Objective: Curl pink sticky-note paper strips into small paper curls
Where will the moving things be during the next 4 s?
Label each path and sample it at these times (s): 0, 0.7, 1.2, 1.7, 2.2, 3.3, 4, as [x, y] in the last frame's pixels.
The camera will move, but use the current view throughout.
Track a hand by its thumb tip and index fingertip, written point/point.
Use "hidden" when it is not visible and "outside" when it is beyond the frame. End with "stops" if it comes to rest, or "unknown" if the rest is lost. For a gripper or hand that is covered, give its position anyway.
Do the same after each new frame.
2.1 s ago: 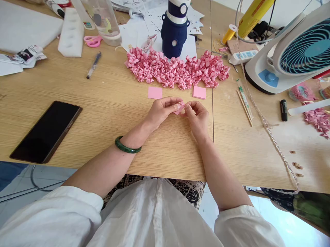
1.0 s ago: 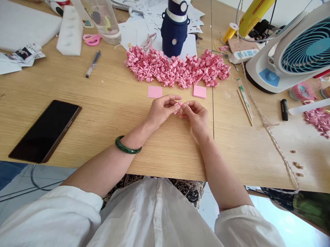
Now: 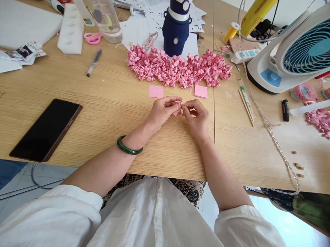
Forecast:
left hand: [182, 106]/[183, 101] [179, 104]/[180, 99] [182, 101]/[180, 98] [180, 101]/[179, 93] [182, 105]/[181, 95] [181, 109]/[183, 99] [182, 108]/[182, 98]
right hand: [182, 106]/[182, 110] [183, 107]/[178, 108] [185, 108]/[177, 108] [186, 108]/[177, 105] [183, 107]/[181, 109] stops

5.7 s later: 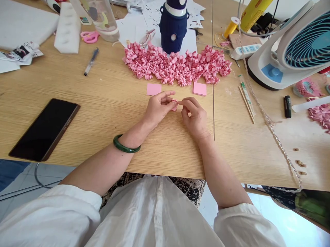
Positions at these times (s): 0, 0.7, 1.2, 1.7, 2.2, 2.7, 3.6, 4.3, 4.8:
small pink paper piece with curled strips: [175, 106] [177, 106] [180, 101] [180, 102] [180, 103] [182, 103] [173, 96] [179, 101] [182, 102]
left hand: [178, 103]/[177, 93] [177, 105]/[179, 91] [186, 103]/[182, 107] [185, 102]/[180, 107] [187, 102]/[179, 109] [187, 104]/[184, 107] [179, 94]/[175, 101] [185, 100]/[180, 106] [184, 104]/[183, 106]
right hand: [185, 107]/[176, 106] [181, 106]/[180, 109] [181, 102]/[183, 105] [178, 102]/[182, 106] [178, 103]/[184, 108] [183, 105]/[186, 110] [185, 108]/[175, 101] [181, 104]/[182, 106] [183, 104]/[185, 106]

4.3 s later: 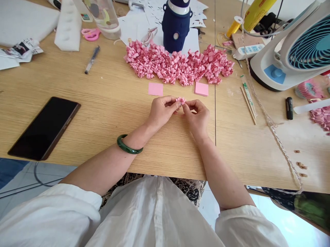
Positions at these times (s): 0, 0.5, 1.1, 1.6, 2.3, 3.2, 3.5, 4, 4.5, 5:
left hand: [187, 100]/[182, 106] [186, 104]/[184, 106] [188, 100]/[185, 106] [187, 102]/[184, 105] [186, 101]/[182, 106] [181, 101]/[182, 101] [180, 97]/[177, 101] [181, 100]/[180, 102] [182, 100]/[182, 103] [189, 101]/[184, 109]
right hand: [183, 104]/[184, 106] [185, 104]/[187, 107] [183, 100]/[186, 105] [182, 100]/[185, 105] [182, 103]/[184, 108] [185, 109]/[176, 100] [185, 112]/[174, 100] [182, 105]/[179, 102] [181, 100]/[182, 104] [185, 102]/[185, 103]

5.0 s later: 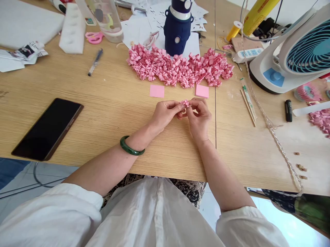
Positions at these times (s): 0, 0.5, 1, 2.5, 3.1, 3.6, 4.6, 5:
left hand: [189, 103]/[185, 111] [184, 105]/[185, 96] [184, 105]/[187, 102] [182, 106]/[181, 104] [182, 108]/[182, 106] [182, 108]/[183, 108] [183, 110]/[185, 100] [185, 112]/[188, 99]

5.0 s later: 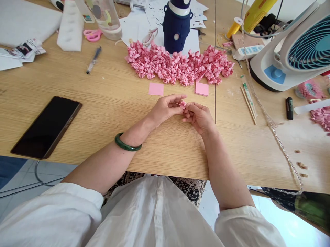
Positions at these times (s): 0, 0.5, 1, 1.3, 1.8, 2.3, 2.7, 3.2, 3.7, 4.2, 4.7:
left hand: [184, 110]/[187, 97] [186, 105]/[184, 101] [183, 109]/[187, 99] [183, 112]/[188, 103] [184, 108]/[185, 105] [184, 109]/[182, 108] [182, 108]/[183, 107] [183, 108]/[182, 106] [183, 106]/[182, 103] [181, 109]/[180, 106] [182, 109]/[180, 106]

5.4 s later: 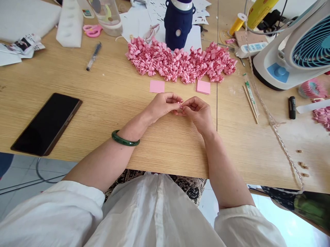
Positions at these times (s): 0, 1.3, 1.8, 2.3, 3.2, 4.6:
small pink paper piece with curled strips: [180, 107] [181, 104] [184, 100] [193, 99] [192, 99] [188, 101]
left hand: [183, 107]/[183, 102] [183, 97]/[184, 98] [183, 93]/[184, 92] [190, 98]/[194, 94] [186, 97]/[187, 99] [185, 98]/[188, 96]
right hand: [180, 106]/[185, 107] [181, 101]/[184, 107] [187, 100]/[187, 101] [192, 98]/[188, 98] [191, 99]/[188, 100] [189, 99]/[188, 99]

